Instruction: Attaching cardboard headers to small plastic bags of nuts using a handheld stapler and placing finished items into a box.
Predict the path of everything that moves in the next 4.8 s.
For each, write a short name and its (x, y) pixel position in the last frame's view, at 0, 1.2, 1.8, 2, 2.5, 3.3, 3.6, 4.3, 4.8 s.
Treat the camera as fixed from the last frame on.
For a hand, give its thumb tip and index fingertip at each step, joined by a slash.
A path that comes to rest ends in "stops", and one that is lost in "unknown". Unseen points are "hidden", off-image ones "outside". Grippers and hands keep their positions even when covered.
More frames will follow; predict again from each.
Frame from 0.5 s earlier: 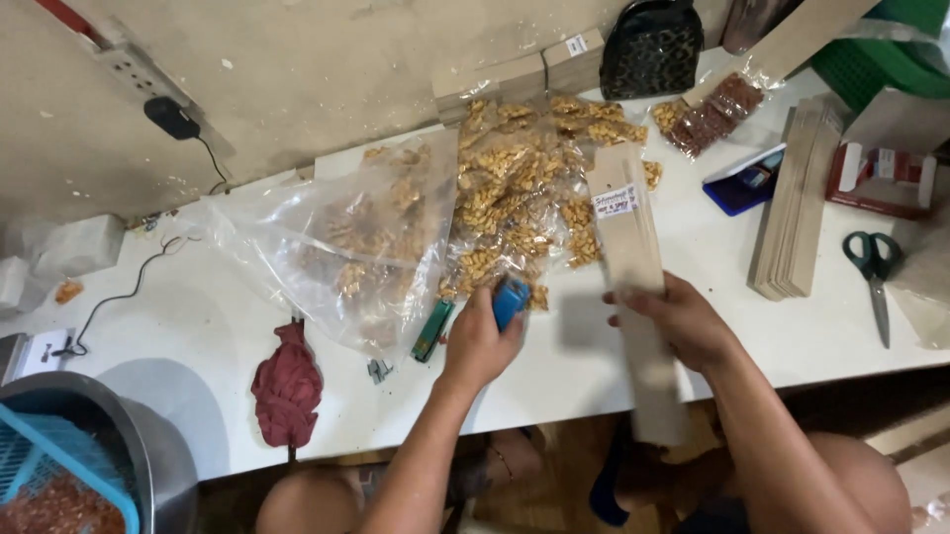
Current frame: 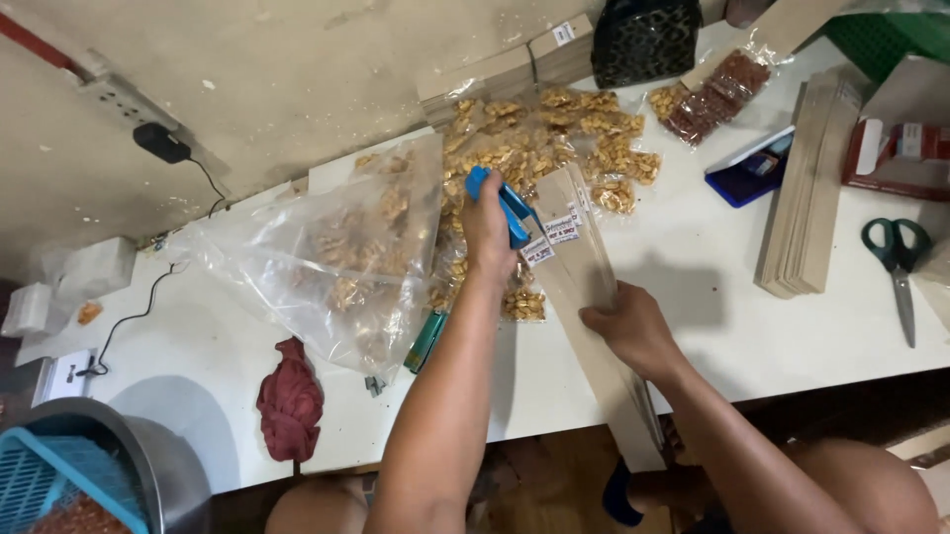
blue stapler: (500, 206) (502, 189) (507, 188) (505, 186) (509, 176) (502, 179) (513, 173) (522, 167) (526, 168)
bunch of labeled cardboard strips: (601, 316) (656, 281) (635, 292) (626, 293) (630, 295) (639, 282) (632, 285) (635, 293) (625, 298)
labeled cardboard strip: hidden hidden (608, 308) (604, 321) (572, 395) stops
labeled cardboard strip: hidden hidden hidden hidden hidden (598, 304) (596, 310) (588, 361) (588, 361)
left hand: (505, 169)/(505, 182) (516, 163)/(496, 173) (505, 150)/(504, 169) (506, 152)/(503, 172) (514, 135)/(511, 154) (503, 139)/(498, 158) (516, 135)/(515, 154) (527, 126)/(523, 141) (530, 130)/(520, 148)
right hand: (582, 310)/(599, 304) (642, 287)/(657, 270) (619, 300)/(639, 275) (616, 301)/(629, 280) (614, 302)/(637, 277) (607, 309)/(646, 272) (608, 312)/(646, 273) (619, 297)/(647, 275) (623, 298)/(638, 282)

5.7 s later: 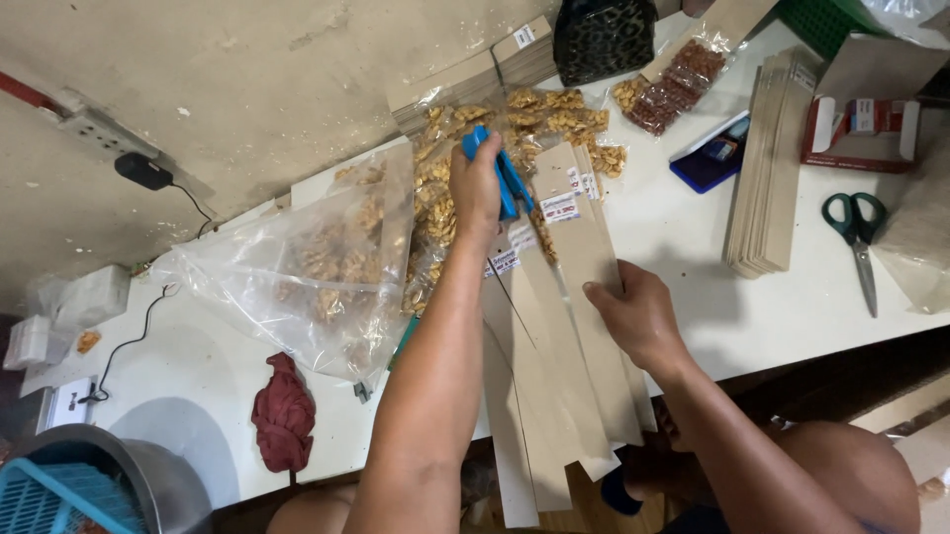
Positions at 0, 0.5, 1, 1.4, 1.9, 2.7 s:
blue stapler: (499, 171) (496, 168) (488, 157) (483, 159) (493, 158) (509, 160)
left hand: (505, 134)/(496, 151) (503, 132)/(500, 152) (491, 115)/(488, 131) (483, 122)/(480, 139) (493, 114)/(489, 130) (503, 119)/(508, 132)
right hand: (586, 288)/(607, 272) (587, 290)/(611, 272) (589, 289)/(615, 269) (590, 289)/(610, 276) (589, 291)/(610, 271) (599, 280)/(607, 296)

